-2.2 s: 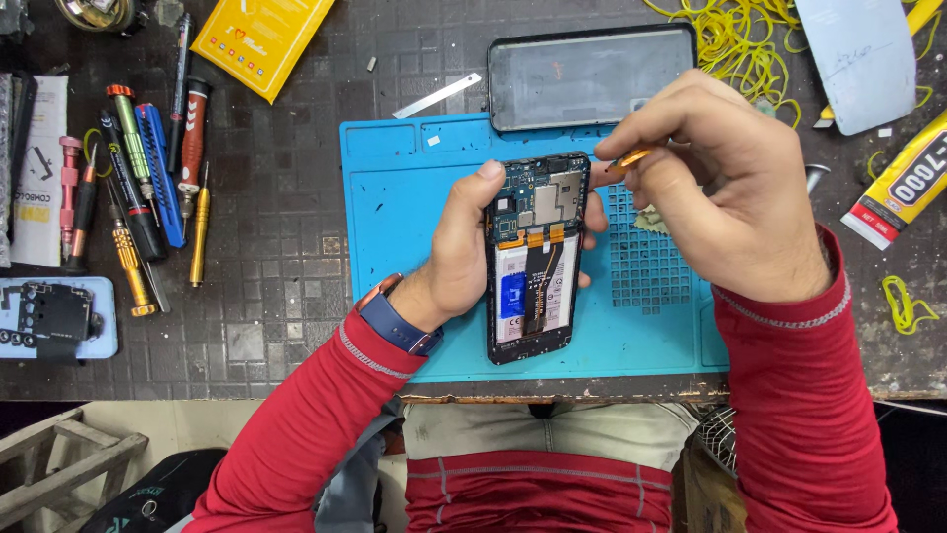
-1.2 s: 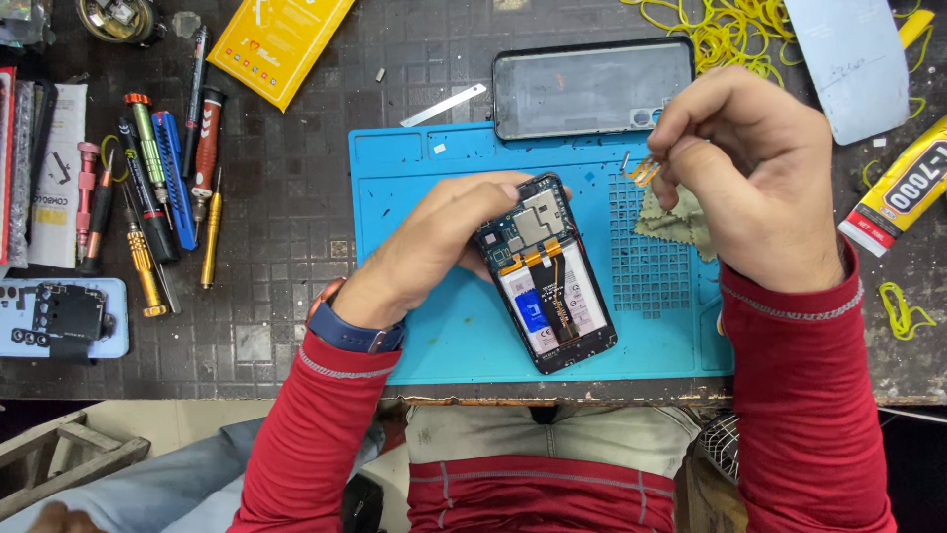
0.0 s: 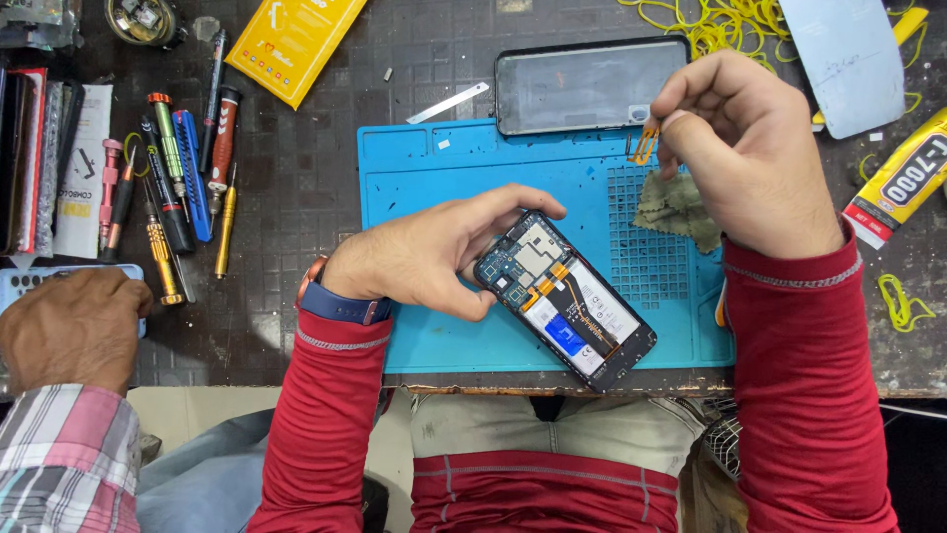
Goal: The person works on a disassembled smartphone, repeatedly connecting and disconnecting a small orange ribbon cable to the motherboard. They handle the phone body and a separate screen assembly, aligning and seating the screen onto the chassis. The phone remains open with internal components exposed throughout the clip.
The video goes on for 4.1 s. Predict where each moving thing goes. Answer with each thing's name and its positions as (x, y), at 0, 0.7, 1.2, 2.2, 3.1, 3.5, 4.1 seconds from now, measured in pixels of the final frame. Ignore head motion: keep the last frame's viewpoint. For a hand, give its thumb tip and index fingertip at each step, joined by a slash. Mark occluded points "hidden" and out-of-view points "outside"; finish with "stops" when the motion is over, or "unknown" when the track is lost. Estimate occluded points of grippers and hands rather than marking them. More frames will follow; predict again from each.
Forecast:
opened black smartphone: (565, 301) (570, 300) (567, 283) (575, 284) (576, 285) (570, 285) (567, 289)
small orange ribbon cable: (645, 144) (649, 140) (652, 138) (655, 137) (654, 137) (640, 159) (569, 224)
left hand: (486, 305)/(566, 213) (499, 302)/(551, 220) (499, 301)/(516, 221) (512, 311)/(532, 233) (506, 311)/(534, 231) (506, 322)/(523, 243) (547, 231)/(540, 208)
right hand: (673, 120)/(663, 110) (677, 115)/(668, 110) (681, 113)/(671, 111) (684, 110)/(675, 110) (685, 111)/(675, 110) (660, 135)/(644, 127) (581, 218)/(566, 173)

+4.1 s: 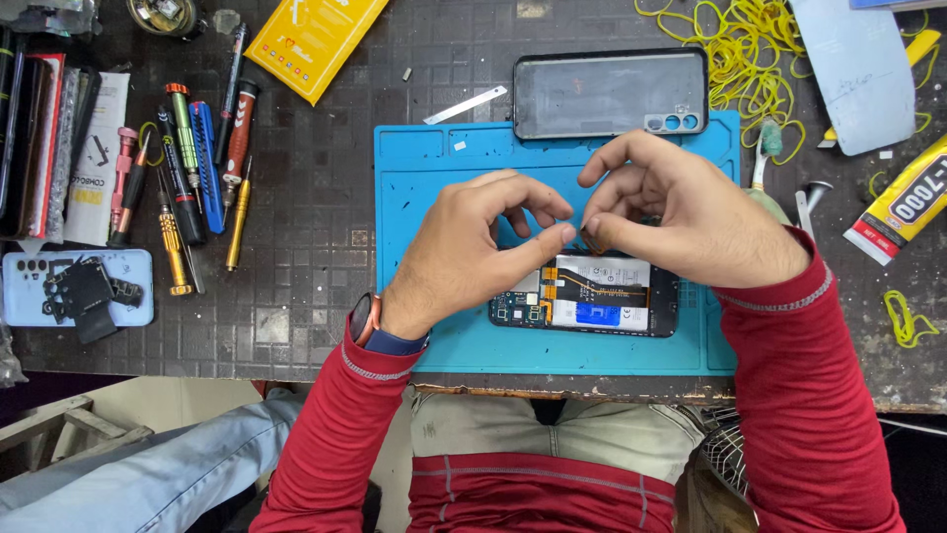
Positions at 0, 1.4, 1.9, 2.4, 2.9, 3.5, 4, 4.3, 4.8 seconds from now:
small orange ribbon cable: (587, 232) (570, 207) (570, 211) (582, 210) (573, 217) (576, 222) (492, 415) (494, 394) (484, 388)
left hand: (568, 238)/(561, 216) (553, 219)/(545, 217) (560, 220)/(554, 210) (552, 220)/(550, 223) (556, 224)/(552, 229) (530, 192)/(519, 211) (549, 203)/(521, 216) stops
right hand: (600, 227)/(587, 182) (583, 216)/(586, 194) (581, 218)/(583, 197) (580, 224)/(576, 204) (583, 228)/(580, 209) (592, 232)/(578, 215) (516, 397)/(428, 303) (514, 388)/(428, 317) (504, 383)/(441, 316)

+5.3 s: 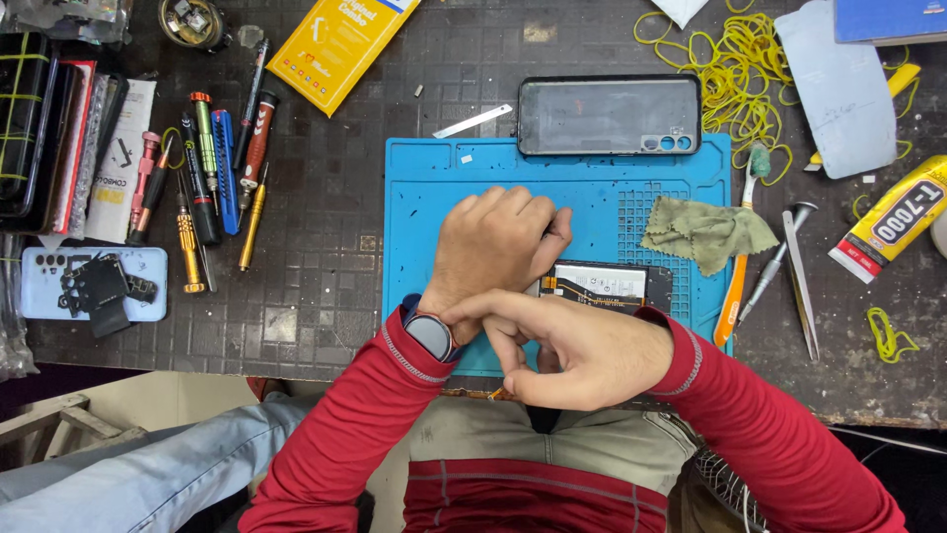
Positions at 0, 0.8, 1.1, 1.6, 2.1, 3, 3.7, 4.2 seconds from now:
small orange ribbon cable: (496, 392) (568, 317) (560, 318) (555, 323) stops
left hand: (563, 215)/(536, 227) (544, 281)/(567, 220) (532, 300)/(571, 227) (534, 315)/(574, 229) (539, 318)/(576, 229) (533, 315)/(571, 237) stops
right hand: (512, 387)/(449, 320) (581, 310)/(568, 293) (578, 315)/(579, 302) (570, 322)/(578, 313) (569, 324)/(578, 317) stops

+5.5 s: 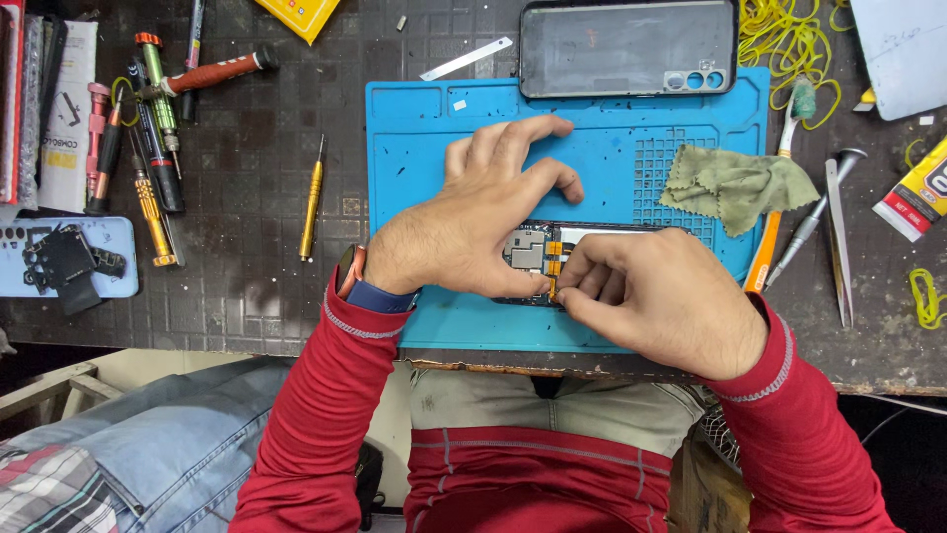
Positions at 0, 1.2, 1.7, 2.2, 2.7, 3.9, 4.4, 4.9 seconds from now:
opened black smartphone: (559, 265) (559, 265) (559, 265) (584, 267) (583, 253) (595, 203) (590, 202) (586, 204)
small orange ribbon cable: (555, 293) (554, 296) (565, 298) (565, 298) (575, 264) (555, 183) stops
left hand: (533, 284)/(567, 196) (533, 291)/(568, 198) (536, 288)/(570, 197) (520, 284)/(570, 197) (512, 322)/(573, 211) (561, 209)/(554, 176) (561, 207)/(559, 179) (564, 209)/(561, 181)
right hand: (572, 299)/(573, 288) (570, 297)/(572, 286) (585, 290)/(592, 280) (602, 318)/(593, 214) (614, 292)/(611, 216) (629, 213)/(637, 166) (631, 208)/(603, 177) (626, 206)/(602, 183)

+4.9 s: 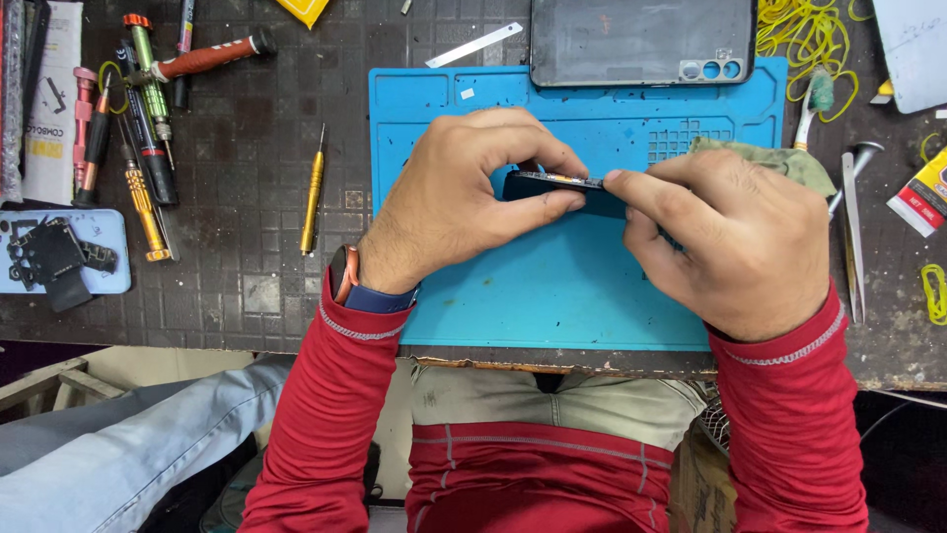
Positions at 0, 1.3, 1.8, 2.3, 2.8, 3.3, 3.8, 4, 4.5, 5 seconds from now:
opened black smartphone: (604, 197) (604, 200) (603, 200) (601, 200) (601, 204) (599, 210) (601, 217) stops
small orange ribbon cable: (564, 179) (566, 183) (566, 183) (564, 181) (563, 187) (560, 204) (560, 214) stops
left hand: (576, 201)/(573, 172) (577, 207)/(574, 175) (574, 209)/(572, 177) (573, 211)/(572, 179) (571, 218)/(573, 183) (568, 227)/(566, 201) (564, 233)/(566, 208) stops
right hand: (640, 199)/(619, 175) (636, 201)/(620, 177) (632, 203)/(612, 175) (633, 206)/(614, 178) (632, 215)/(613, 185) (621, 226)/(616, 211) (619, 231)/(621, 224) stops

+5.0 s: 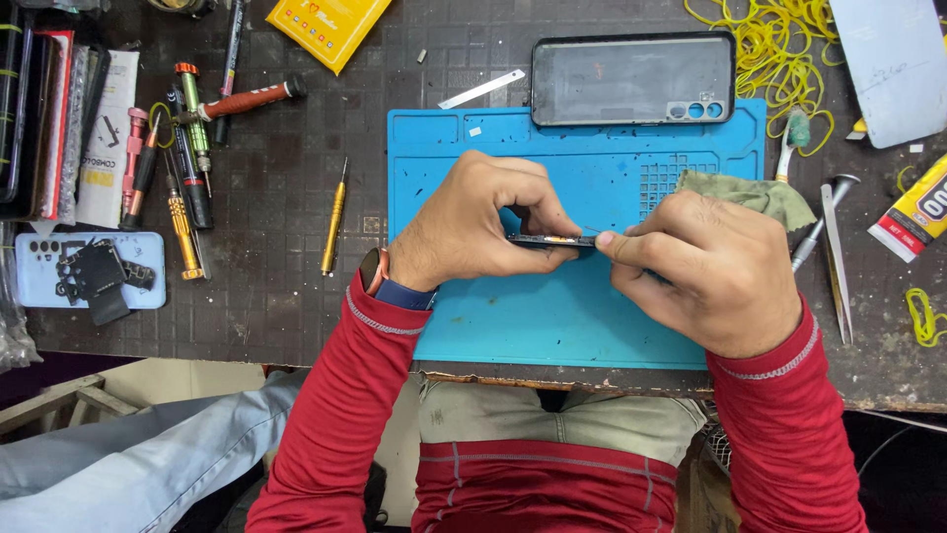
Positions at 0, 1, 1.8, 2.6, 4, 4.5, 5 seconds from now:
opened black smartphone: (595, 243) (593, 245) (593, 247) (594, 247) (605, 215) (596, 232) (599, 244)
small orange ribbon cable: (559, 240) (558, 242) (558, 242) (558, 242) (573, 204) (588, 230) (588, 244)
left hand: (563, 256)/(561, 237) (565, 257)/(561, 238) (564, 257)/(562, 238) (564, 259)/(559, 240) (578, 224)/(573, 199) (559, 240)/(560, 218) (557, 246)/(565, 212)
right hand: (612, 257)/(614, 246) (615, 259)/(611, 246) (615, 261)/(611, 249) (615, 258)/(612, 247) (624, 226)/(621, 209) (612, 251)/(605, 229) (606, 269)/(615, 218)

